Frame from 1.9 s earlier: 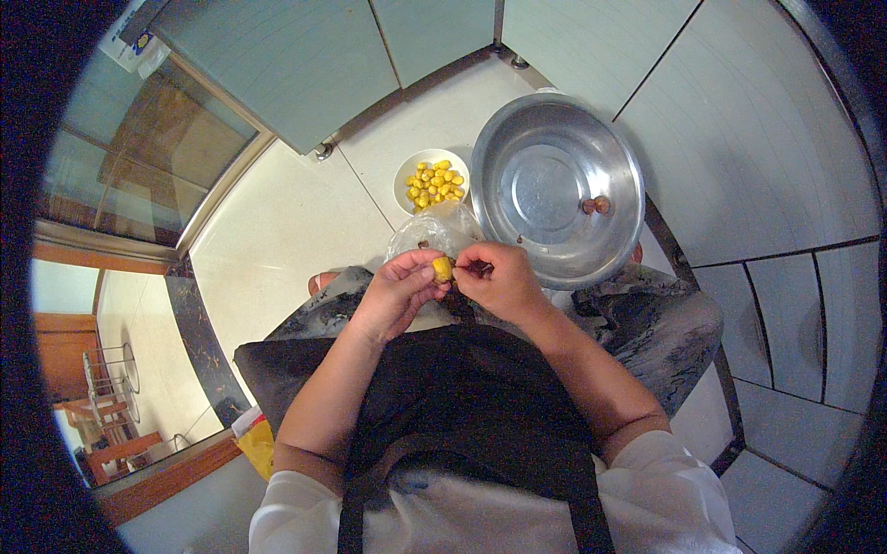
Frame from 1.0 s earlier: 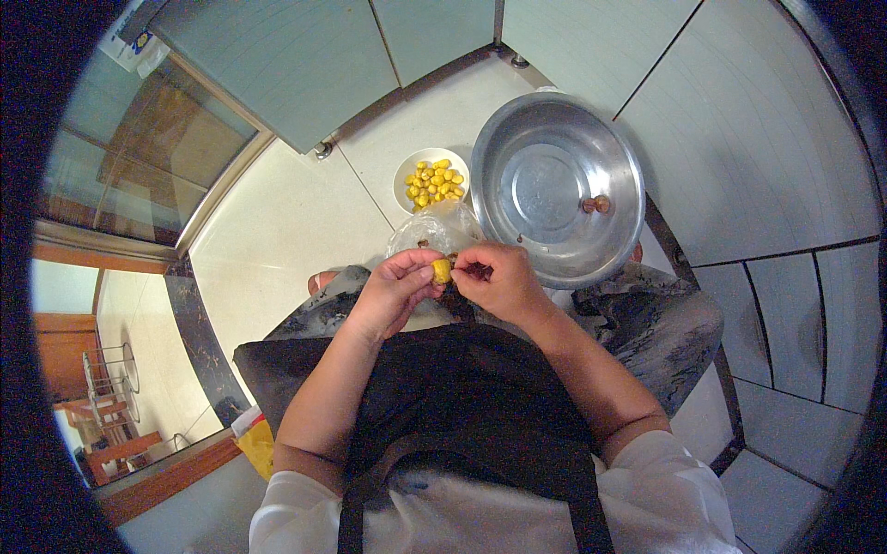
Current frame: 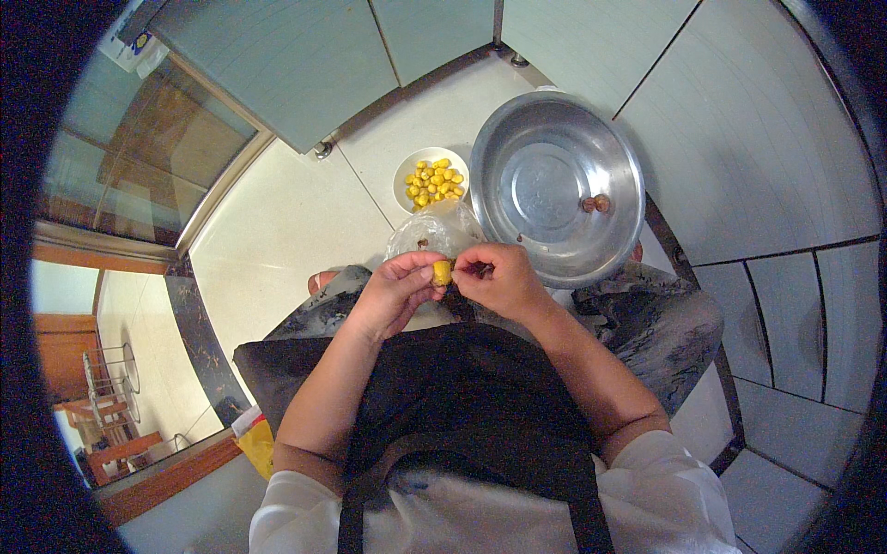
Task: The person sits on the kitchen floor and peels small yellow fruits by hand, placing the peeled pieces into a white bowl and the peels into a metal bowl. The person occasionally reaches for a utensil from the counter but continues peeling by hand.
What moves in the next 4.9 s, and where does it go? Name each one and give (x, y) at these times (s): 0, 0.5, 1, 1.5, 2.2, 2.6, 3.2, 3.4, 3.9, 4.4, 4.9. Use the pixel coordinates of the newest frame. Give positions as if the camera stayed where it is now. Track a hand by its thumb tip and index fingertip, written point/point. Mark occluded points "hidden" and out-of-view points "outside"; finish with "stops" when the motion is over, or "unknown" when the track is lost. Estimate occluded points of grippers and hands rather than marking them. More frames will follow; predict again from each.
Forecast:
left hand: (429, 269)/(442, 260) (433, 272)/(443, 262) (433, 271)/(443, 260) (433, 277)/(441, 259) (435, 273)/(439, 258) (435, 271)/(441, 258) (434, 271)/(440, 256) (434, 273)/(441, 256) (436, 273)/(443, 256) (422, 268)/(438, 255) (444, 283)/(446, 258)
right hand: (460, 277)/(462, 269) (460, 275)/(463, 268) (460, 273)/(463, 266) (466, 267)/(469, 261) (457, 269)/(461, 265) (458, 271)/(462, 265) (454, 274)/(461, 267) (455, 274)/(460, 268) (456, 274)/(460, 268) (465, 260)/(469, 256) (455, 268)/(459, 263)

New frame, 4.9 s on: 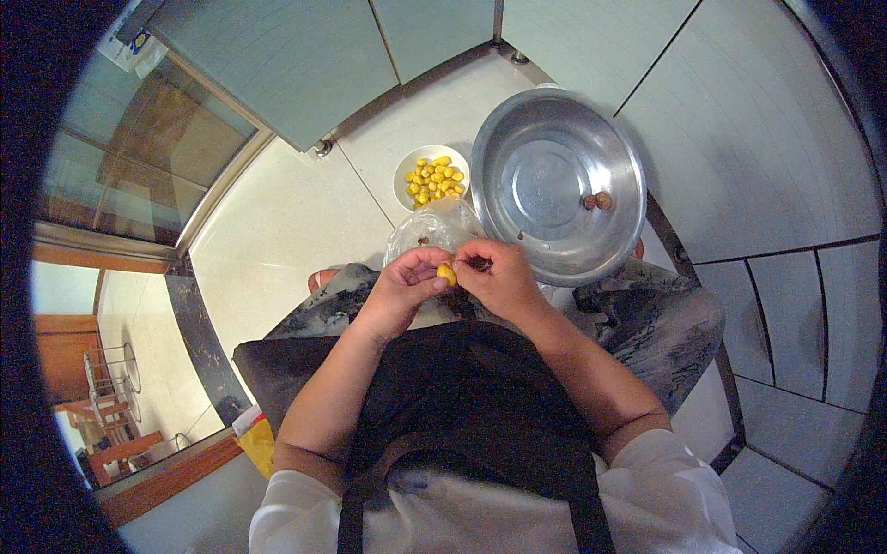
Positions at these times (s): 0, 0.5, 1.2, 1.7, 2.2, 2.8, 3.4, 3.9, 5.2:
yellow partly peeled chestnut: (446, 276) (430, 259) (436, 261) (438, 264) stops
left hand: (445, 281)/(447, 256) (424, 264)/(428, 244) (435, 274)/(433, 250) stops

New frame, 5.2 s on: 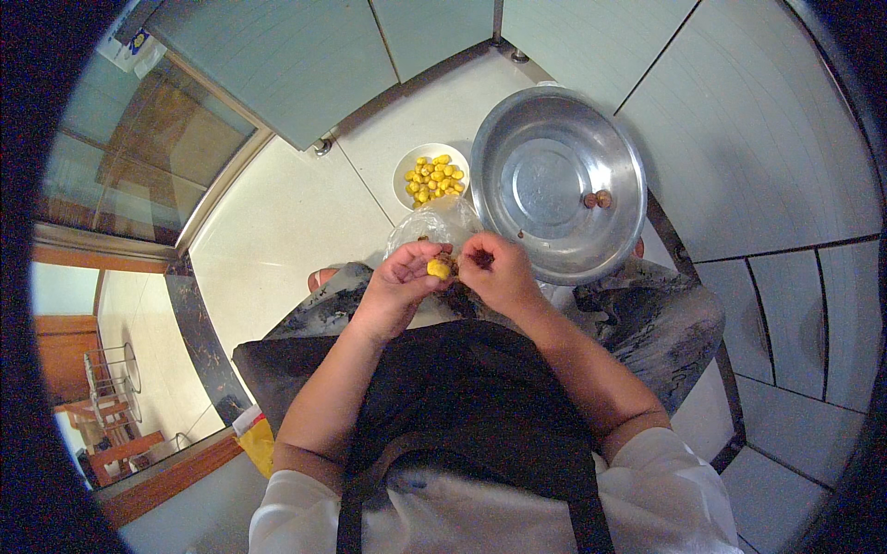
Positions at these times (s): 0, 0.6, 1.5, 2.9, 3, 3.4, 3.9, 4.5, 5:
left hand: (436, 280)/(439, 250) (424, 264)/(432, 239) (429, 269)/(435, 243) (431, 271)/(438, 244) (432, 271)/(438, 244) (432, 273)/(438, 244) (429, 267)/(439, 244) (424, 266)/(437, 246) (422, 258)/(433, 248)

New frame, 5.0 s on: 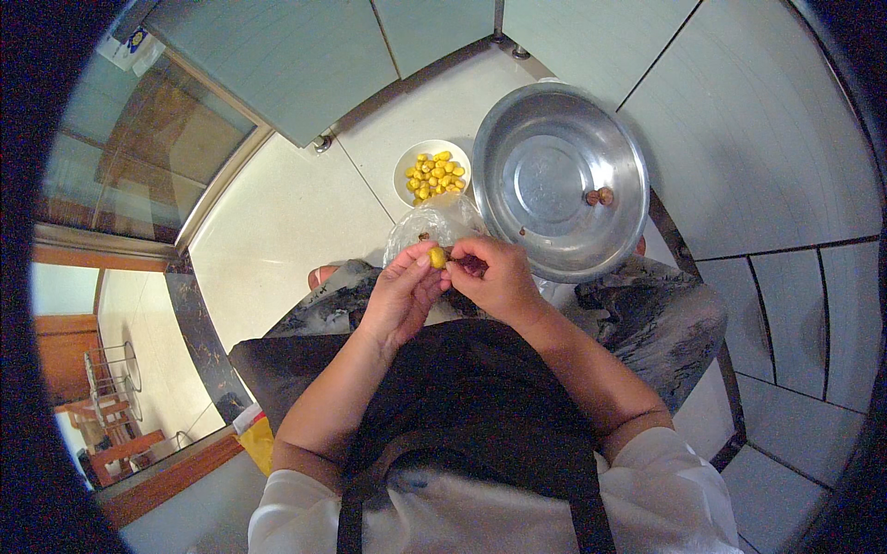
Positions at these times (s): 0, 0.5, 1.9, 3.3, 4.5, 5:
right hand: (451, 268)/(459, 258) (460, 268)/(461, 263) (466, 256)/(472, 253) (457, 268)/(462, 264) (459, 268)/(464, 266) (462, 259)/(464, 254)

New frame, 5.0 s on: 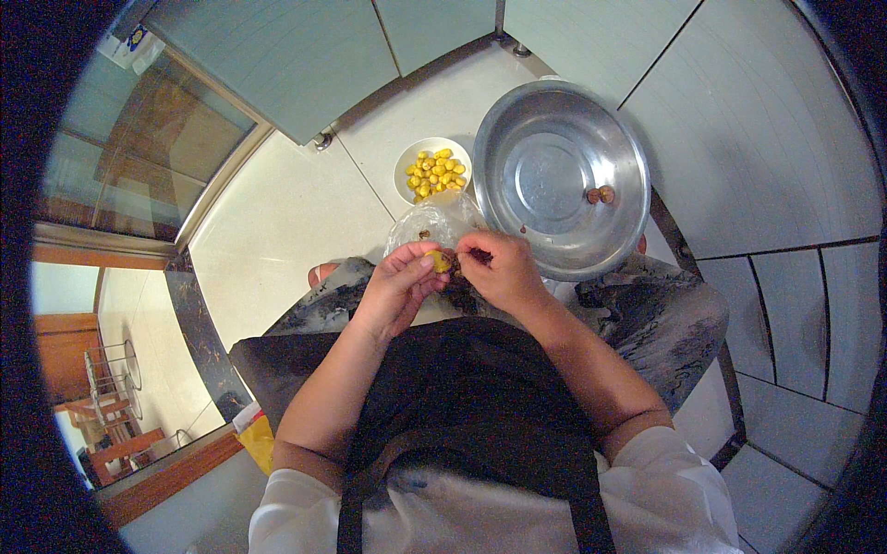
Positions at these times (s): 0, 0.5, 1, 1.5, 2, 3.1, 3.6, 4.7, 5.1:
yellow partly peeled chestnut: (441, 260) (440, 263) (402, 243) (407, 249) (412, 255) (407, 250) (406, 245) (437, 260) (437, 259)
left hand: (428, 256)/(437, 247) (428, 257)/(441, 252) (383, 238)/(407, 229) (385, 239)/(413, 235) (391, 245)/(419, 238) (385, 243)/(413, 234) (384, 240)/(408, 232) (426, 256)/(431, 251) (428, 259)/(433, 254)
right hand: (463, 256)/(464, 251) (454, 264)/(456, 258) (452, 270)/(451, 265) (451, 282)/(447, 277) (455, 281)/(450, 277) (450, 272)/(442, 274) (443, 267)/(441, 265) (448, 264)/(453, 263) (449, 264)/(452, 261)

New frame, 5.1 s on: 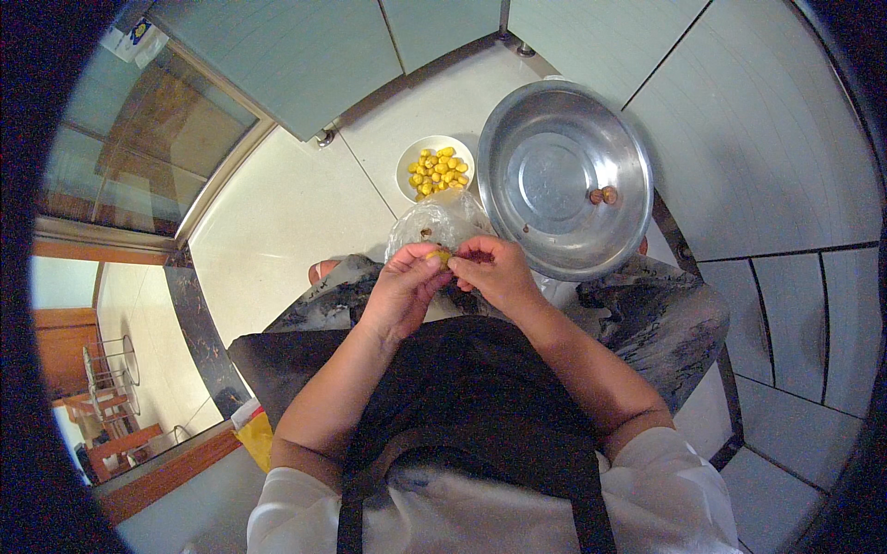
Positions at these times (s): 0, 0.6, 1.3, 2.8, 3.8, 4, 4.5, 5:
yellow partly peeled chestnut: (441, 258) (434, 255) (444, 259) (431, 241) hidden hidden hidden hidden
left hand: (432, 257)/(436, 252) (414, 243)/(432, 245) (432, 253)/(448, 248) (421, 241)/(430, 238) (473, 213)/(479, 217) (471, 193)/(474, 194) (449, 173)/(451, 175) (447, 174)/(447, 177)

